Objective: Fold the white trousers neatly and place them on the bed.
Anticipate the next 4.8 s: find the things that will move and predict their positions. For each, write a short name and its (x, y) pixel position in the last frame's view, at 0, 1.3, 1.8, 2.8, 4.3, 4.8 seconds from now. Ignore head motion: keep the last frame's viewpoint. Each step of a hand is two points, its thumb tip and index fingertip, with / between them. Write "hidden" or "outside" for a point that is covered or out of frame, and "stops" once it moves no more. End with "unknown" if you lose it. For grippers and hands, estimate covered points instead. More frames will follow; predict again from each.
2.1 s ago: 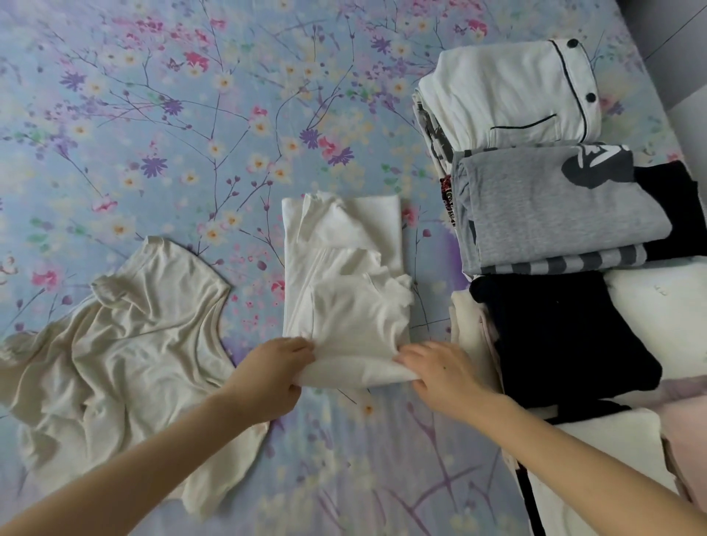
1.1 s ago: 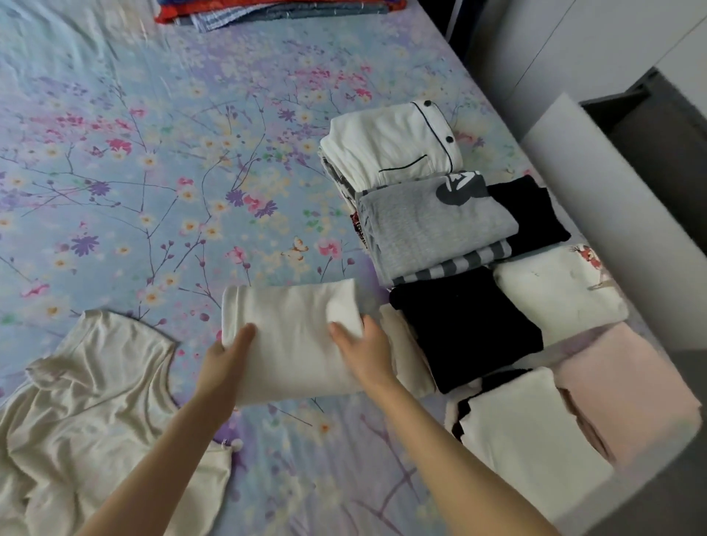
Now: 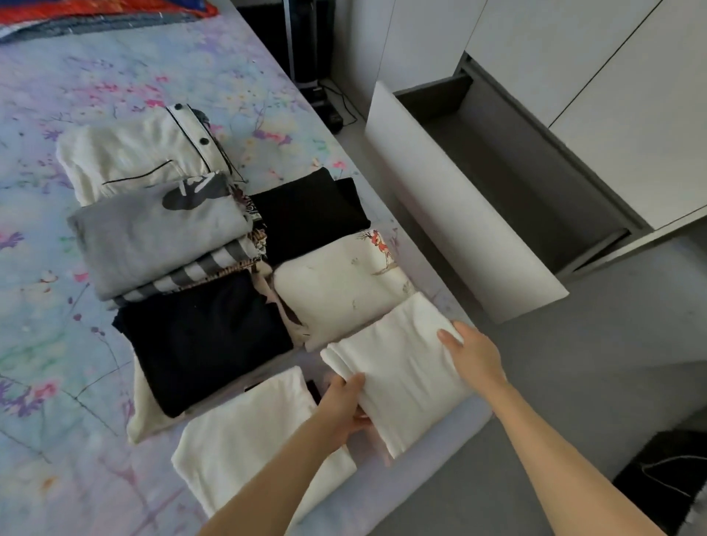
white folded garment: (401, 372) (334, 396) stops
left hand: (361, 374)/(362, 372) outside outside unknown
right hand: (439, 332)/(442, 337) outside outside outside unknown

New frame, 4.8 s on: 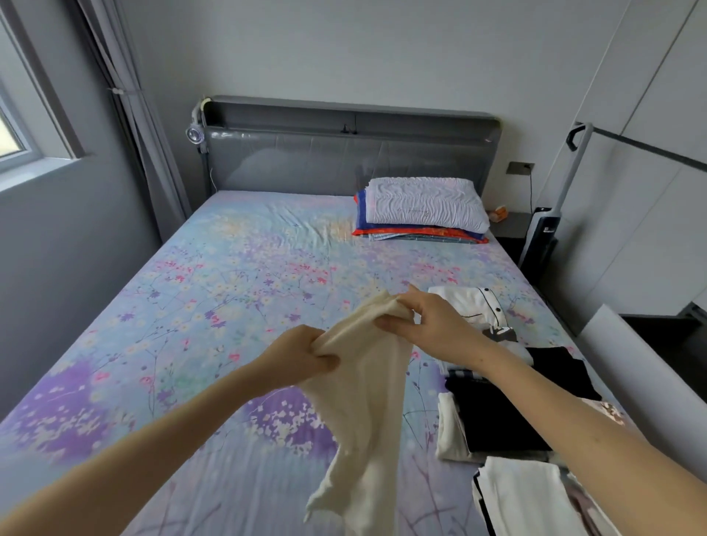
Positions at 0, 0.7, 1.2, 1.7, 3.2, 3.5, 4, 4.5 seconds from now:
cream thin garment: (362, 409) (356, 314) (352, 453) (348, 484) (352, 510) (353, 516) (354, 493) (354, 466)
left hand: (335, 357)/(322, 363) (311, 295)/(308, 299) (288, 510)/(281, 507) (316, 449)/(311, 458) outside/(326, 524) outside outside (330, 450)/(317, 460)
right hand: (370, 318)/(392, 330) (397, 312)/(410, 316) (400, 504)/(393, 514) (379, 441)/(384, 438) outside outside outside (379, 456)/(385, 459)

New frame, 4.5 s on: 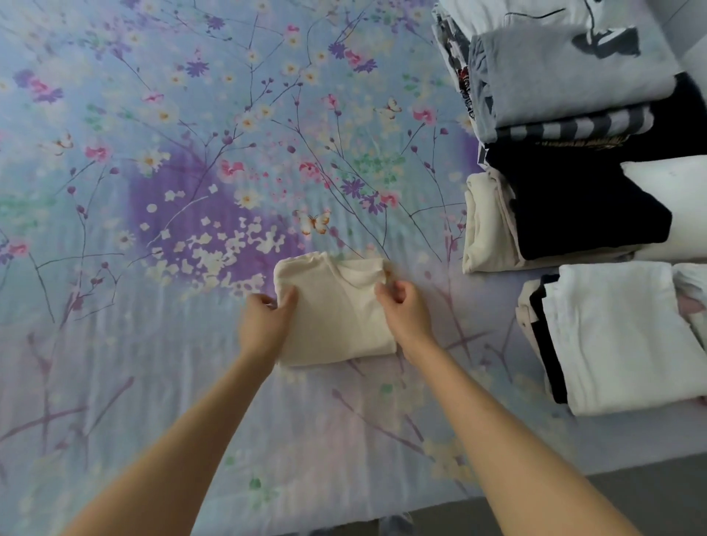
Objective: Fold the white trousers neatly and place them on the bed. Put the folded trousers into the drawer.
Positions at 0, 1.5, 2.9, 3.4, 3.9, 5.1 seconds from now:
cream thin garment: (335, 309) outside outside stops
small black folded trousers: (676, 124) (676, 124) (672, 108) (705, 97) outside outside
white folded garment with deer print: (674, 204) (674, 204) (674, 204) (674, 204) hidden outside
left hand: (294, 288)/(277, 303) outside (628, 135)/(595, 151) (669, 103)/(648, 102) (650, 208)/(614, 207) outside
right hand: (375, 286)/(384, 287) outside outside outside outside outside

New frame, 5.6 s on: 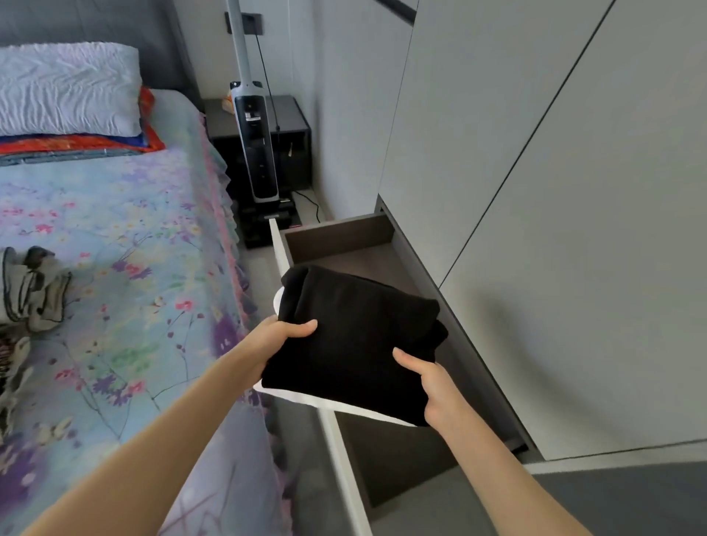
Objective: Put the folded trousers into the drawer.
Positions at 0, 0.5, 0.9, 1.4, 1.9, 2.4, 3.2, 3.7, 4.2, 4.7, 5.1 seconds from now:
small black folded trousers: (353, 343) (358, 284) (364, 282) (379, 265) (382, 256) stops
white folded garment with deer print: (331, 406) (341, 328) (341, 313) (357, 290) (357, 272) (353, 265) stops
clothes stack with white black-piped trousers on top: (31, 287) (31, 287) (31, 287) (31, 287) (31, 287) (31, 287) (31, 287) outside outside (90, 285) (166, 294)
left hand: (322, 321)/(310, 322) (340, 269)/(330, 268) (343, 273)/(341, 270) (361, 253)/(357, 246) (326, 256)/(333, 250) (262, 262)/(277, 257) outside outside outside (64, 332)/(70, 337) (86, 306)/(117, 302)
right hand: (389, 352)/(390, 346) (382, 303)/(381, 307) (377, 297)/(378, 308) (384, 285)/(378, 289) (382, 269)/(378, 281) (323, 259)/(326, 279) (23, 274)/(69, 298) outside outside (76, 273)/(83, 276) (169, 276)/(182, 276)

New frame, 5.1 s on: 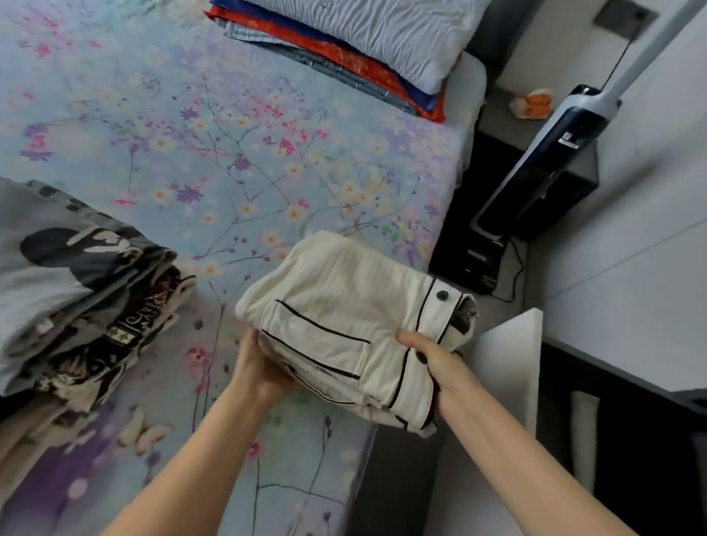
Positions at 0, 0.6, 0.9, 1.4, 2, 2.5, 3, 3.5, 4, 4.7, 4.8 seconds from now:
clothes stack with white black-piped trousers on top: (353, 326) (620, 420) (609, 457) (549, 435) (560, 443) stops
clothes stack with grey printed trousers on top: (72, 282) (72, 282) (72, 282) (72, 282) (72, 282) (72, 282) (72, 282) (31, 276) (43, 279) (277, 384) (277, 390)
left hand: (272, 302)/(304, 311) (559, 328)/(585, 343) (587, 359)/(600, 377) (548, 412)/(562, 396) (510, 395)/(526, 389) (141, 328)/(157, 323) (58, 286)/outside (82, 292)/(15, 248) (73, 297)/(12, 250) (169, 408)/(205, 433) (177, 386)/(228, 400)
right hand: (390, 338)/(398, 338) (704, 494)/(671, 465) (639, 515)/(608, 493) (535, 459)/(527, 459) (576, 460)/(560, 474) (328, 306)/(319, 337) (124, 264)/(158, 308) (75, 272)/(98, 274) (104, 293)/(115, 291) (328, 402)/(333, 397) (326, 407)/(334, 400)

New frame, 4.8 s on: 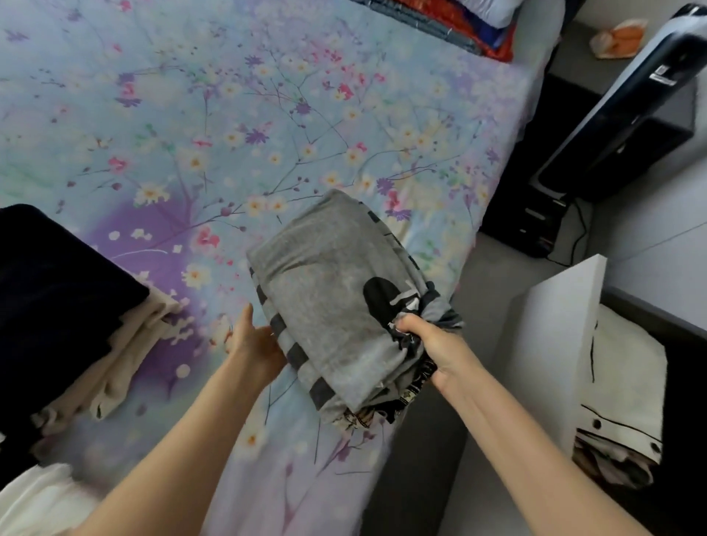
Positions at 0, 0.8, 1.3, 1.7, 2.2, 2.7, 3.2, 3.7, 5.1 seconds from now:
clothes stack with grey printed trousers on top: (345, 304) outside outside outside outside outside outside stops
stack of black and beige folded trousers: (61, 309) (61, 309) (61, 309) (61, 309) (61, 309) (61, 309) (61, 309) (61, 309) (274, 286)
left hand: (258, 298)/(297, 318) (630, 365)/(688, 420) (619, 484)/(615, 511) (655, 530)/(652, 503) (573, 477)/(560, 465) (575, 477)/(560, 466) (514, 397)/(509, 391) (45, 333)/(31, 347) (219, 303)/(249, 304)
right hand: (388, 322)/(393, 321) outside outside outside outside/(576, 524) outside (606, 494)/(596, 469) (192, 335)/(231, 317) (329, 331)/(341, 291)

